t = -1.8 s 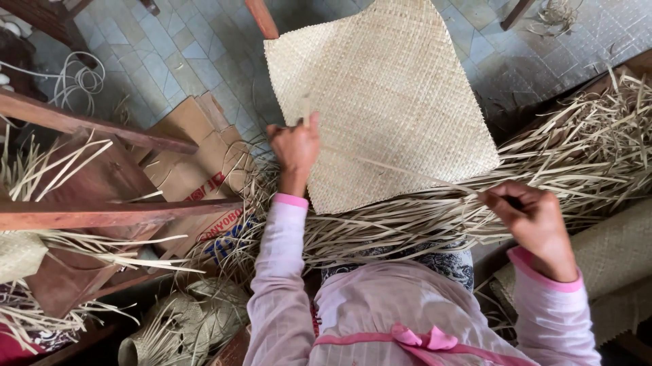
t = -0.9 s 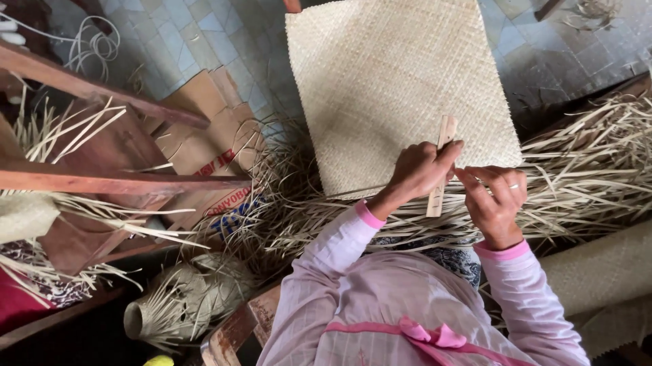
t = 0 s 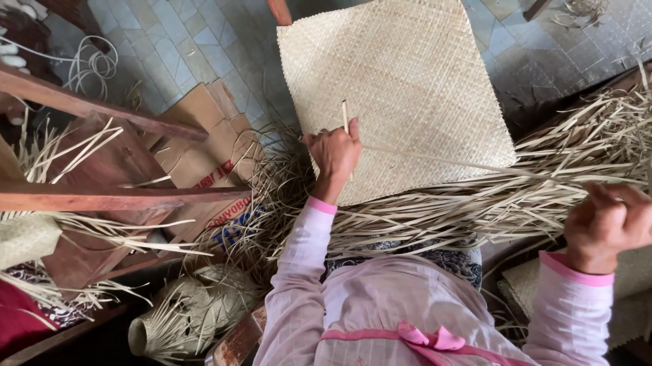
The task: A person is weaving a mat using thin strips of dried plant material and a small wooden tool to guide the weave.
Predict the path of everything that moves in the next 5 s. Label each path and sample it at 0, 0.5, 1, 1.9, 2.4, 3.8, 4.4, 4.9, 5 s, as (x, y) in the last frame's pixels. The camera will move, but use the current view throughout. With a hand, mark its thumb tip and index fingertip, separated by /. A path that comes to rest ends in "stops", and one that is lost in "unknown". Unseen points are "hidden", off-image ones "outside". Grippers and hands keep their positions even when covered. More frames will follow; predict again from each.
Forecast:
small flat wooden tool: (346, 130) (423, 152) (350, 119) (447, 157) (301, 110) (378, 117) (391, 124) (430, 147) (421, 142)
thin dried plant strip: (458, 164) (418, 173) (392, 164) (412, 168) (389, 157) (422, 172) (322, 146) (363, 154) (358, 156)
left hand: (356, 119)/(348, 148) (438, 151)/(418, 161) (358, 118)/(349, 136) (462, 155)/(444, 164) (315, 103)/(310, 124) (386, 120)/(377, 135) (396, 129)/(386, 139) (440, 153)/(420, 162) (431, 146)/(413, 157)
right hand: (616, 183)/(591, 182) (423, 184)/(422, 182) (451, 194)/(447, 201) (441, 185)/(444, 194) (486, 193)/(481, 191) (506, 222)/(498, 211) (492, 189)/(507, 162) (424, 188)/(424, 197) (425, 189)/(421, 198)

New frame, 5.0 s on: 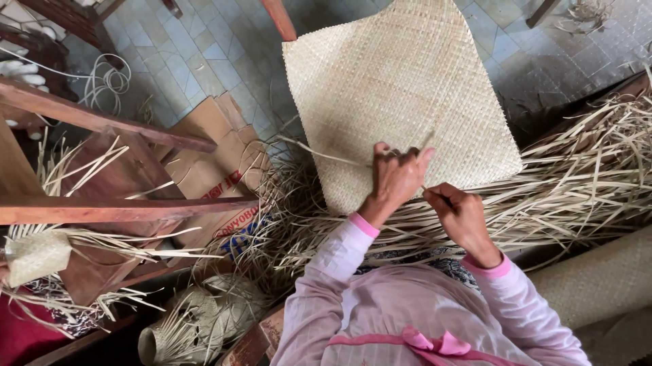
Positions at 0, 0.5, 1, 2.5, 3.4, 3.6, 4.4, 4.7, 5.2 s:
small flat wooden tool: (424, 148) (345, 108) (449, 200) (349, 119) (421, 144) (381, 130) (387, 136) (391, 136) (440, 175)
thin dried plant strip: (362, 164) (396, 163) (431, 189) (402, 170) (438, 178) (436, 178) (399, 170) (401, 160) (383, 154)
left hand: (434, 152)/(416, 163) (354, 108)/(341, 115) (455, 189)/(448, 192) (364, 111)/(353, 127) (443, 141)/(424, 155) (398, 123)/(384, 136) (408, 139)/(383, 163) (406, 131)/(393, 139) (453, 170)/(434, 176)
right hand: (430, 195)/(426, 203) (476, 199)/(470, 205) (458, 198)/(451, 204) (470, 219)/(461, 224) (474, 212)/(465, 217) (507, 222)/(495, 226) (432, 188)/(429, 183) (434, 189)/(429, 194) (431, 192)/(430, 200)

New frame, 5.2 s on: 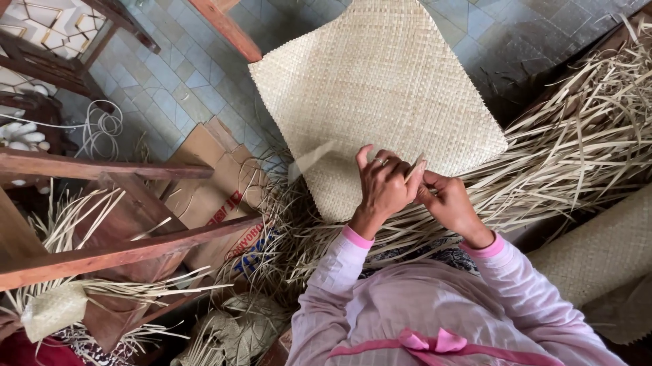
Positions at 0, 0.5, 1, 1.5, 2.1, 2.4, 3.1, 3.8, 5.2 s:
small flat wooden tool: (415, 170) (351, 135) (291, 135) (420, 211) (402, 157) (334, 133) (299, 138) (407, 173) (317, 132)
thin dried plant strip: (357, 158) (384, 176) (399, 157) (358, 171) (408, 187) (376, 176) (438, 163) (395, 173) (377, 176)
left hand: (425, 163)/(410, 171) (360, 128)/(351, 142) (306, 127)/(305, 141) (435, 202)/(423, 198) (415, 149)/(399, 162) (344, 127)/(336, 145) (310, 132)/(312, 147) (423, 169)/(420, 172) (326, 124)/(320, 135)
right hand: (410, 187)/(412, 194) (421, 208)/(416, 215) (453, 199)/(448, 212) (426, 191)/(425, 202) (419, 200)/(418, 203) (431, 215)/(425, 218) (469, 191)/(464, 192) (425, 191)/(424, 190) (438, 219)/(434, 222)

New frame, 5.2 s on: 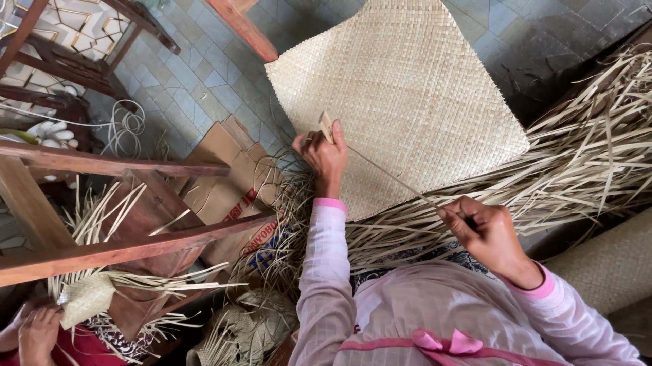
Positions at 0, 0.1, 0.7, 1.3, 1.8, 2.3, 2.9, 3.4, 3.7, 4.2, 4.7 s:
small flat wooden tool: (327, 129) (319, 128) (397, 167) (429, 151) (390, 144) (311, 138) (313, 146) (427, 176) (432, 175) (380, 147) (309, 151)
thin dried plant strip: (387, 173) (383, 172) (417, 139) (371, 163) (413, 174) (447, 138) (398, 163) (374, 149) (385, 151) (411, 179) (393, 183)
left hand: (336, 121)/(331, 132) (329, 119)/(325, 132) (415, 151)/(412, 158) (444, 152)/(429, 167) (401, 134)/(391, 154) (322, 130)/(320, 131) (308, 156)/(311, 145) (443, 168)/(433, 171) (453, 169)/(441, 170) (399, 140)/(389, 148) (315, 136)/(320, 155)
right hand: (448, 216)/(444, 220) (449, 218)/(445, 221) (457, 168)/(455, 170) (442, 185)/(440, 182) (442, 196)/(440, 200) (486, 173)/(481, 173) (485, 185)/(477, 182) (449, 191)/(442, 197) (448, 192)/(444, 197) (447, 209)/(441, 212) (501, 225)/(489, 220)

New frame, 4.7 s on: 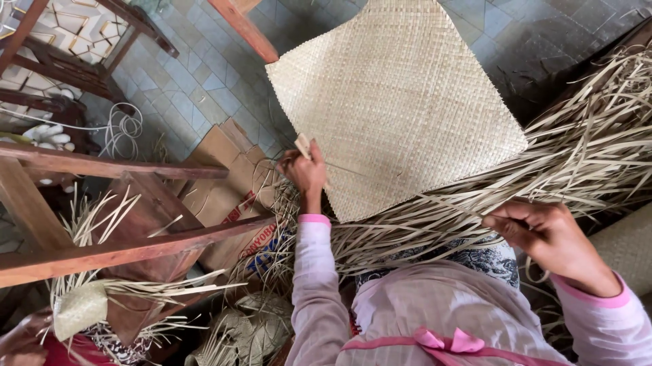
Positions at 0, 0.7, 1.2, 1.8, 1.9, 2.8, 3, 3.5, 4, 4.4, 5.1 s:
small flat wooden tool: (309, 156) (403, 173) (369, 160) (343, 152) (327, 156) (324, 174) (358, 171) (399, 156) (309, 165) (348, 163) (373, 161)
thin dried plant strip: (392, 186) (424, 186) (412, 172) (405, 182) (405, 183) (407, 177) (404, 157) (425, 181) (422, 179) (399, 171) (414, 161)
left hand: (315, 140)/(319, 159) (426, 169)/(430, 162) (387, 151)/(384, 153) (357, 142)/(360, 153) (338, 146)/(344, 164) (344, 163)/(337, 176) (382, 154)/(378, 163) (417, 150)/(415, 169) (314, 148)/(323, 174) (366, 149)/(365, 157) (391, 155)/(389, 158)
right hand: (499, 227)/(487, 222) (441, 190)/(434, 191) (460, 190)/(457, 190) (473, 203)/(466, 196) (487, 204)/(476, 195) (475, 180)/(474, 176) (465, 180)/(465, 180) (464, 198)/(459, 199) (535, 193)/(530, 188) (449, 181)/(447, 179) (465, 177)/(465, 175)

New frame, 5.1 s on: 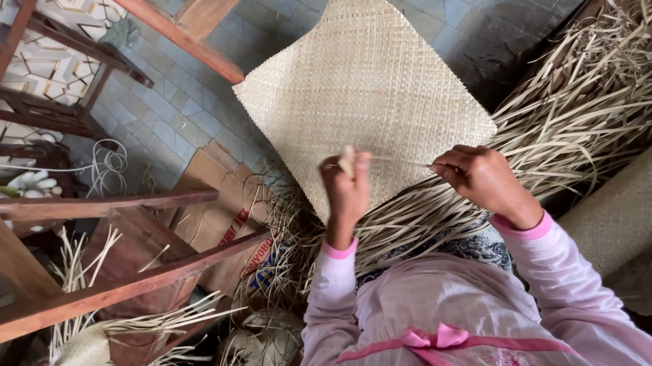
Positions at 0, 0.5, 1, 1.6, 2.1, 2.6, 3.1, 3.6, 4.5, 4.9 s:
small flat wooden tool: (348, 164) (392, 164) (312, 166) (325, 166) (295, 166) (417, 183) (399, 175) (343, 160) (357, 171) (304, 160)
thin dried plant strip: (387, 159) (360, 174) (392, 183) (349, 139) (375, 173) (399, 180) (414, 183) (391, 182) (379, 183) (371, 169)
left hand: (365, 156)/(364, 158) (412, 155)/(404, 172) (322, 153)/(333, 174) (342, 158)/(338, 158) (312, 154)/(307, 167) (437, 176)/(422, 176) (420, 168)/(412, 168) (355, 148)/(354, 156) (374, 163)/(373, 164) (318, 150)/(316, 164)
right hand: (438, 169)/(437, 167) (421, 187)/(420, 190) (464, 196)/(462, 188) (426, 174)/(425, 171) (451, 178)/(448, 176) (429, 192)/(430, 194) (421, 192)/(420, 194) (435, 203)/(430, 201) (394, 186)/(394, 184) (444, 178)/(439, 177)

